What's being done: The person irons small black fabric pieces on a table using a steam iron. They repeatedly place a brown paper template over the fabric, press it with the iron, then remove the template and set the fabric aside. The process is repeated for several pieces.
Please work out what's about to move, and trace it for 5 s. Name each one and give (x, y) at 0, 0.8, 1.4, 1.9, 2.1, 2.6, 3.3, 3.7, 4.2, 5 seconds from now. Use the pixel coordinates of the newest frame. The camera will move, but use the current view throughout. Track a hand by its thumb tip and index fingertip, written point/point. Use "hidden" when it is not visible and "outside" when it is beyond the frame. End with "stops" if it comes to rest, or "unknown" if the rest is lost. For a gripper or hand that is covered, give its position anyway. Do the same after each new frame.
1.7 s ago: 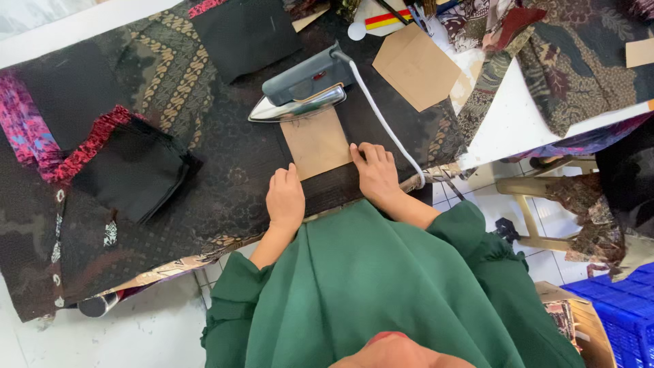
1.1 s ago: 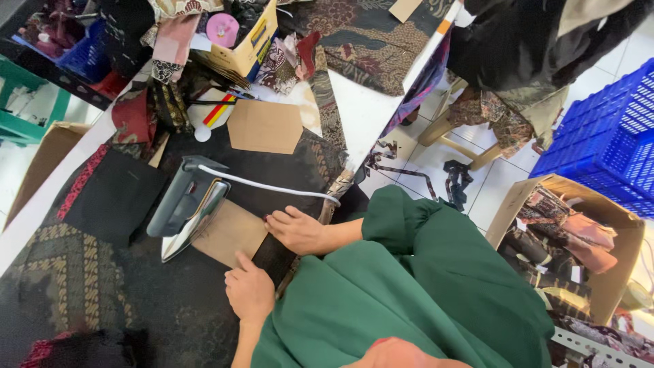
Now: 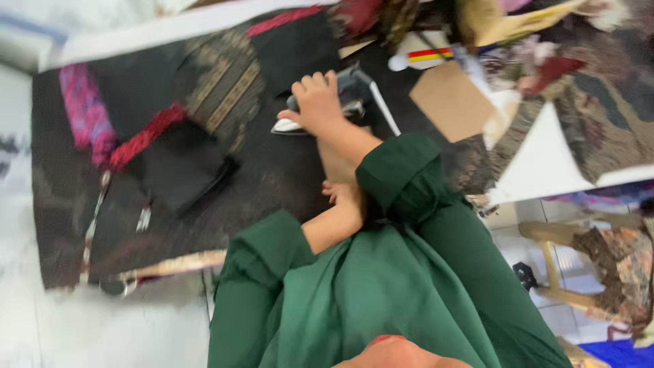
grey steam iron: (325, 104) (328, 147) (347, 137) (507, 106) (576, 102) (581, 107) (566, 105) stops
pointed brown paper template: (453, 101) (453, 101) (453, 101) (453, 101) (453, 101) (453, 101) (332, 122) (313, 127) (321, 146) (383, 143)
left hand: (350, 203)/(339, 188) (315, 194)/(316, 190) (325, 194)/(326, 184) (324, 196)/(321, 183) (324, 197)/(322, 183) (326, 198)/(325, 185) (328, 202)/(325, 188) (331, 205)/(328, 188) (327, 205)/(327, 193) (327, 177)/(320, 142)
right hand: (283, 119)/(293, 96) (321, 185)/(321, 173) (340, 171)/(340, 161) (568, 76)/(559, 75) outside/(635, 105) (532, 108)/(570, 98) (343, 151)/(322, 135) (321, 145)/(302, 135) (325, 162)/(306, 153) (388, 166)/(376, 143)

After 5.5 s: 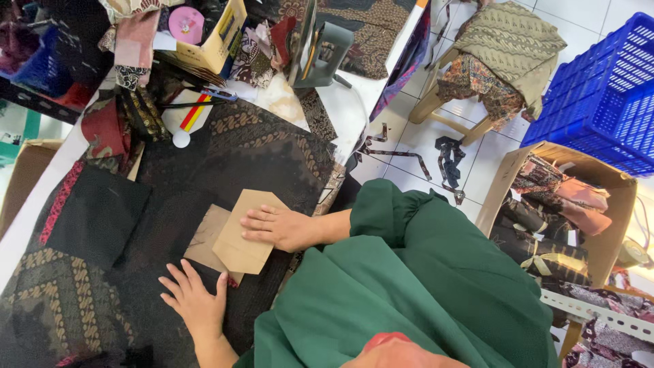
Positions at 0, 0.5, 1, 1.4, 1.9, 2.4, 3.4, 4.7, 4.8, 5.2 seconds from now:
square brown paper template: (212, 240) (212, 240) (219, 242) (242, 254) (207, 124) stops
pointed brown paper template: (250, 231) (218, 154) (246, 128) stops
black fabric piece with red trim: (217, 250) (217, 250) (217, 250) (217, 250) (217, 250) (217, 250) (217, 250) outside outside outside
left hand: (225, 273)/(182, 262) (219, 273)/(190, 264) (219, 273)/(191, 264) (216, 270)/(188, 261) (202, 285)/(171, 279) (204, 285)/(173, 280) (202, 290)/(189, 292) outside outside outside
right hand: (274, 239)/(244, 233) (244, 184)/(216, 162) (248, 257)/(232, 250) (257, 265)/(257, 258) (245, 361)/(192, 367) outside (211, 232)/(199, 228) outside outside outside

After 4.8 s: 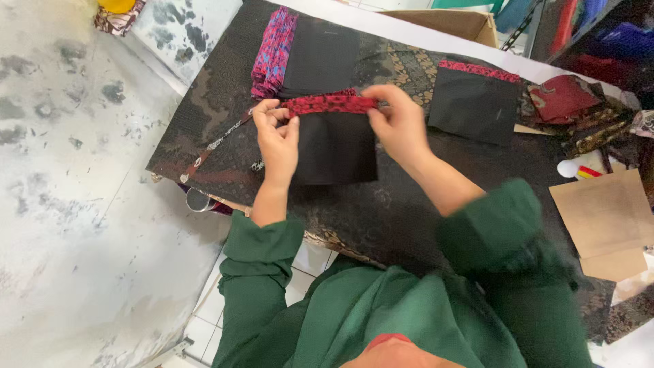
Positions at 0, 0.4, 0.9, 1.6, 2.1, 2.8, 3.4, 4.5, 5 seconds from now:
grey steam iron: outside outside outside outside outside outside outside (582, 238) (538, 271)
black fabric piece with red trim: (333, 139) (320, 136) (321, 136) (325, 133) stops
black fabric piece with red trim: (474, 101) (474, 101) (474, 101) (474, 101) (474, 101) (467, 101) (466, 106) (472, 196) (475, 195)
left hand: (296, 118)/(276, 101) (286, 117)/(272, 100) (285, 113)/(275, 98) (290, 122)/(275, 104) (323, 153)/(306, 136) (470, 131)/(477, 123) (477, 107)/(470, 103) (456, 264)/(468, 230) (457, 263)/(468, 229)
right hand: (371, 111)/(368, 96) (346, 107)/(343, 91) (351, 165)/(346, 156) (371, 156)/(360, 139) (409, 152)/(413, 123) (525, 254)/(535, 241) (524, 258)/(534, 246) (571, 233)/(605, 234) (512, 244)/(540, 244)

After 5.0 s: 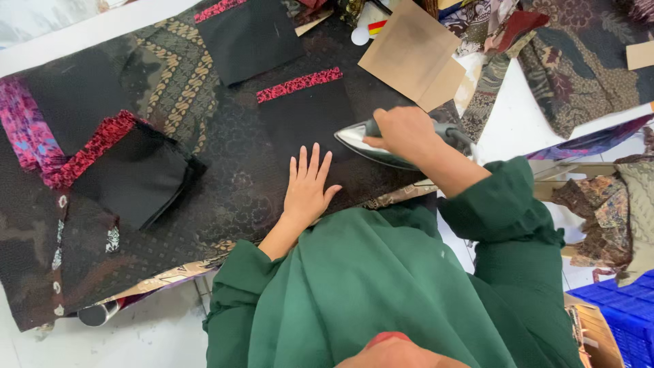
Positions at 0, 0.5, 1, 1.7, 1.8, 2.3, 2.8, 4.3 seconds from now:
grey steam iron: (404, 143) (533, 64) (556, 84) (546, 71) stops
square brown paper template: (409, 51) (409, 51) (409, 51) (384, 55) (348, 96) (330, 131) (322, 137) (320, 144)
black fabric piece with red trim: (307, 117) (307, 117) (326, 96) (336, 133) (330, 149) stops
left hand: (340, 187)/(328, 153) (331, 168)/(322, 150) (301, 70)/(293, 66) (331, 184)/(323, 162) (324, 181)/(316, 163) (311, 180)/(305, 160) (308, 188)/(298, 163) (311, 193)/(304, 171)
right hand: (364, 143)/(384, 126) (577, 51)/(564, 63) (483, 101)/(523, 84) (406, 106)/(393, 86) (370, 138)/(356, 123) (353, 166)/(339, 151) (348, 174)/(336, 161) (350, 175)/(344, 158)

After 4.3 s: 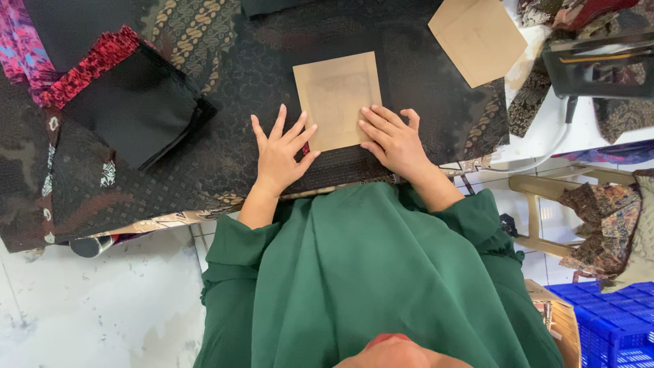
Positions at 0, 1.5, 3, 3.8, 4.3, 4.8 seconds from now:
grey steam iron: (603, 61) (603, 61) (603, 61) (626, 69) (503, 93) (412, 138)
square brown paper template: (339, 101) (333, 95) (353, 100) stops
left hand: (318, 153)/(315, 128) (347, 140)/(351, 89) (340, 140)/(375, 101) (344, 138)/(375, 102) stops
right hand: (363, 142)/(361, 122) (377, 97)/(388, 100) (356, 167)/(367, 132) (569, 52)/(650, 65) (515, 60)/(547, 45) (395, 107)/(417, 100)

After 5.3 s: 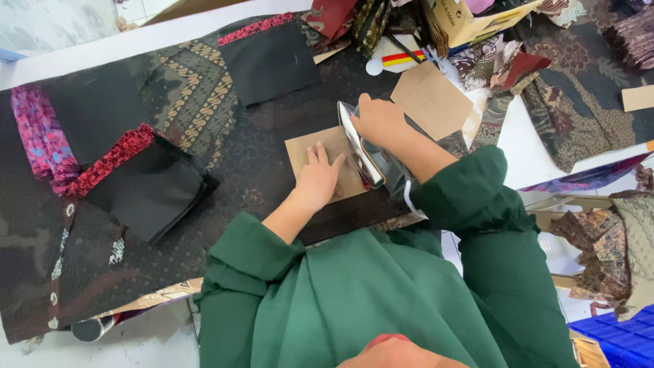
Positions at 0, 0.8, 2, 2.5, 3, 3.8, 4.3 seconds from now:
grey steam iron: (373, 151) (375, 169) (388, 153) (367, 139) (363, 126) (320, 119) (328, 120)
left hand: (332, 190)/(341, 154) (336, 114)/(330, 110) (342, 147)/(342, 132) (307, 139)/(308, 124) (290, 150)/(297, 139) (294, 188)/(289, 194) (272, 150)/(269, 157)
right hand: (352, 118)/(368, 109) (357, 142)/(372, 132) (372, 121)/(389, 108) (348, 120)/(361, 99) (333, 120)/(340, 100) (283, 131)/(293, 121) (288, 131)/(298, 125)

